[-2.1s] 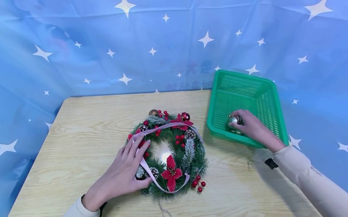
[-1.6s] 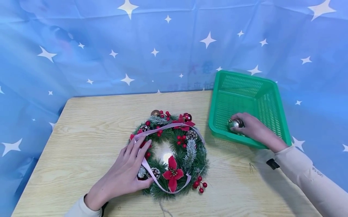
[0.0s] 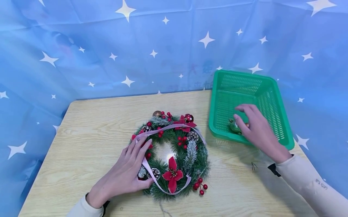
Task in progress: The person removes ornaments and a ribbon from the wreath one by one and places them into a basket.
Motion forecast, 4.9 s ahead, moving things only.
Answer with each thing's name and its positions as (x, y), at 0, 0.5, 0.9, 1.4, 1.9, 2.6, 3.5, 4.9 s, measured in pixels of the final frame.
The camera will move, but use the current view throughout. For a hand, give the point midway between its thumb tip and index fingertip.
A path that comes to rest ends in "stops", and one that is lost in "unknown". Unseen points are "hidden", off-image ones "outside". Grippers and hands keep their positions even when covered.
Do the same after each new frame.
red polka-dot ball ornament: (189, 119) (189, 119) (189, 119) (189, 119) (189, 119) (189, 122) (195, 127) (199, 133)
large bronze ball ornament: (157, 115) (157, 115) (157, 115) (157, 115) (157, 115) (159, 114) (165, 115) (170, 116)
pale pink ribbon: (172, 126) (172, 126) (172, 126) (172, 126) (172, 126) (172, 128) (175, 130) (176, 134)
left hand: (157, 160) (157, 160) (156, 159) (156, 158) (155, 158) (152, 158) (153, 156) (152, 155)
right hand: (239, 113) (231, 119) (222, 123) (202, 141) (192, 150) (188, 152) (190, 153) (185, 157)

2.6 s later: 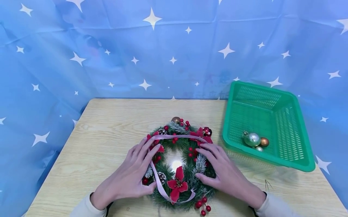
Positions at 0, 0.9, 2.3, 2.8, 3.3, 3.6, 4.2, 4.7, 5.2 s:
green Christmas wreath: (179, 165) (179, 166) (178, 167) (178, 167) (178, 167) (178, 167) (178, 159) (178, 158) (176, 153)
red polka-dot ball ornament: (207, 133) (211, 138) (215, 144) (216, 146) hidden hidden hidden hidden hidden
large bronze ball ornament: (176, 121) (182, 122) (188, 124) (189, 125) (193, 126) (195, 127) (203, 126) (203, 125) (202, 123)
pale pink ribbon: (186, 136) (189, 138) (190, 142) (191, 143) (193, 143) (194, 144) (194, 138) (194, 137) (193, 133)
left hand: (164, 164) (165, 162) (164, 160) (165, 161) (163, 159) (163, 157) (159, 145) (168, 156) (169, 155)
right hand: (200, 162) (202, 164) (197, 167) (197, 168) (201, 162) (199, 162) (197, 158) (195, 154) (193, 148)

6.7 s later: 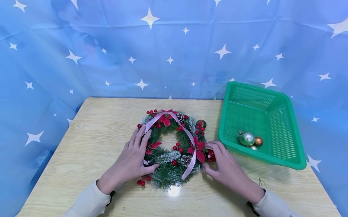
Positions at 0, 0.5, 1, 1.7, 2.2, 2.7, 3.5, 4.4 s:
red polka-dot ball ornament: (211, 155) (211, 156) (212, 155) (212, 150) (224, 141) (243, 132) (259, 136) (259, 142)
right hand: (209, 155) (213, 157) (213, 156) (215, 149) (227, 142) (246, 133) (261, 135) (261, 142)

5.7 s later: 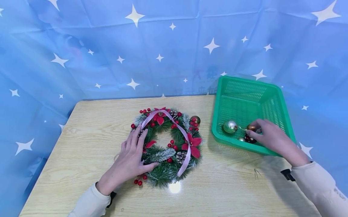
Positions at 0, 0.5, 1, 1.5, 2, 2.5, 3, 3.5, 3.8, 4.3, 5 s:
green Christmas wreath: (165, 147) (165, 147) (165, 147) (165, 145) (164, 143) stops
large bronze ball ornament: (195, 121) (195, 121) (195, 121) (197, 123) (198, 124) (200, 127) (200, 127) (202, 129) (203, 130) (205, 133) (204, 138)
pale pink ribbon: (184, 133) (184, 133) (184, 133) (184, 134) (184, 134) (183, 135) (182, 135) (183, 137) (183, 138) (182, 139) (181, 140)
right hand: (252, 131) (234, 123) (195, 146) (186, 148) (184, 149) (181, 151) (184, 145) (185, 143) (185, 144) (184, 147) (187, 146)

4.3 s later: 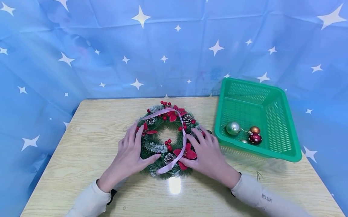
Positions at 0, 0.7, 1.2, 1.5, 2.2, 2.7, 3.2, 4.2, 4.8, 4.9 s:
large bronze ball ornament: (208, 134) (207, 140) (206, 143) (205, 146) (207, 148) (206, 145) (224, 129) (249, 131) (245, 133) (245, 133)
right hand: (186, 148) (190, 146) (202, 140) (202, 142) (208, 148) (209, 145) (228, 129) (249, 128) (246, 131) (246, 132)

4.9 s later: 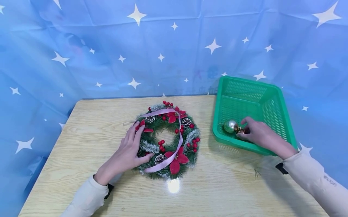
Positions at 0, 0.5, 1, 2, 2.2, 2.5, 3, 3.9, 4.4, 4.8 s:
green Christmas wreath: (165, 140) (165, 140) (167, 141) (167, 141) (167, 141) (168, 143) (169, 144) stops
pale pink ribbon: (181, 140) (181, 140) (181, 142) (181, 144) (181, 143) (180, 145) (180, 148) (179, 151) stops
right hand: (243, 130) (243, 131) (228, 126) (190, 142) (191, 143) (190, 145) (190, 149) (194, 138) (191, 135) (194, 136)

